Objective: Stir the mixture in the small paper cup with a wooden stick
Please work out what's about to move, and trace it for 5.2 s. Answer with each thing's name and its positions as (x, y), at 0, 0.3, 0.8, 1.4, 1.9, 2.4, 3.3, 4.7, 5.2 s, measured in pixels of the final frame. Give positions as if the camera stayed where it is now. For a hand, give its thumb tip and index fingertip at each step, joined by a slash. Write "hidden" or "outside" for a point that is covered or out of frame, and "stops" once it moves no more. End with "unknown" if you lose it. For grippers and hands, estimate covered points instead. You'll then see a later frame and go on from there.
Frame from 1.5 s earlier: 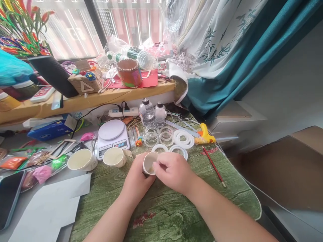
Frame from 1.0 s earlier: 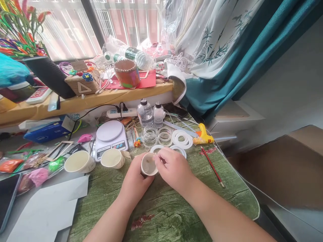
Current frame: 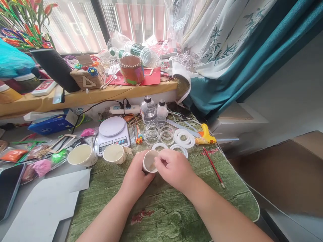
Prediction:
wooden stirring stick: (152, 163) (156, 156) (153, 161) (154, 157) (153, 164) (156, 157) (156, 154) (155, 156) (153, 163)

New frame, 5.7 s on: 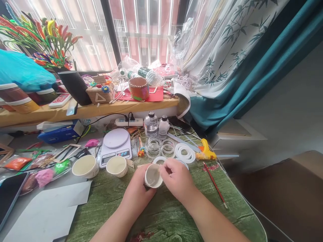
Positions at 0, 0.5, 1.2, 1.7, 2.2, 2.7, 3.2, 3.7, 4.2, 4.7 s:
small paper cup: (153, 176) (151, 176) (152, 177) (152, 176) (151, 174) (149, 189) (139, 193) (134, 186) stops
wooden stirring stick: (157, 171) (154, 172) (155, 178) (157, 173) (155, 172) (157, 187) (143, 194) (138, 182) (132, 194) (134, 186)
left hand: (152, 185)/(156, 168) (153, 183)/(156, 168) (152, 185)/(156, 167) (152, 182)/(154, 166) (153, 183)/(150, 165) (148, 203)/(153, 184) (136, 204)/(139, 182) (133, 197)/(133, 176) stops
right hand: (161, 168)/(167, 177) (160, 170)/(166, 179) (161, 170)/(168, 179) (160, 168)/(166, 178) (159, 168)/(163, 175) (161, 188)/(168, 197) (148, 193)/(156, 203) (145, 181)/(151, 190) (140, 188)/(148, 198) (140, 187)/(148, 197)

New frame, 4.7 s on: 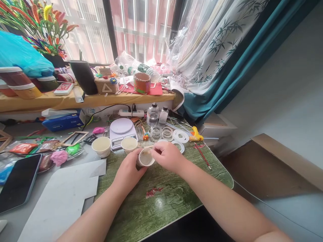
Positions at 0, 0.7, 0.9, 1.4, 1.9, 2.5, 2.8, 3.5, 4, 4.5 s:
wooden stirring stick: (149, 153) (150, 157) (151, 155) (152, 158) (149, 160) (152, 162) (150, 159) (151, 159) (149, 156) (149, 161)
left hand: (144, 165)/(144, 150) (146, 167)/(145, 151) (147, 167)/(147, 152) (146, 168)/(145, 152) (147, 170)/(147, 154) (149, 171)/(148, 154) (148, 170)/(147, 153) (147, 168)/(146, 153) stops
right hand: (153, 153)/(160, 158) (153, 154)/(161, 160) (156, 154)/(164, 160) (155, 155)/(162, 161) (152, 159)/(155, 164) (154, 159)/(160, 166) (154, 158)/(158, 163) (153, 157)/(157, 162) stops

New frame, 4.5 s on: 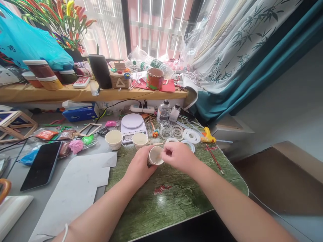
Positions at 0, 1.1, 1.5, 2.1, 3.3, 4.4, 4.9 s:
left hand: (154, 164)/(156, 149) (157, 165)/(159, 158) (159, 167)/(160, 160) (159, 165)/(160, 157) (157, 164)/(160, 155) stops
right hand: (163, 153)/(167, 157) (164, 155)/(167, 160) (162, 158)/(164, 164) (164, 157)/(170, 164) (164, 155)/(169, 162) stops

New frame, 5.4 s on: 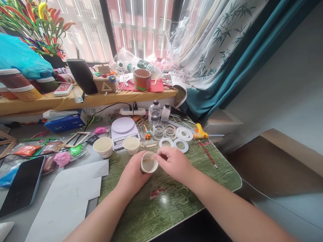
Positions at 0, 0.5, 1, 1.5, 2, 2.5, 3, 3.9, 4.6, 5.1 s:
wooden stirring stick: (151, 158) (153, 162) (151, 163) (154, 158) (153, 164) (154, 157) (152, 162) (156, 162) (152, 164) (154, 159)

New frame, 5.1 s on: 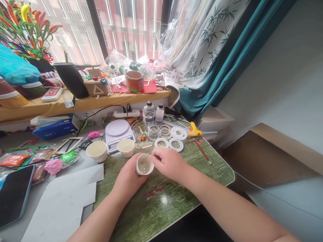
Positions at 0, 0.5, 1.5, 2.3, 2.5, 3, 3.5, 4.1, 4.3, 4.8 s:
wooden stirring stick: (149, 160) (150, 163) (146, 158) (147, 160) (147, 162) (150, 160) (146, 168) (147, 162) (147, 162) (152, 160)

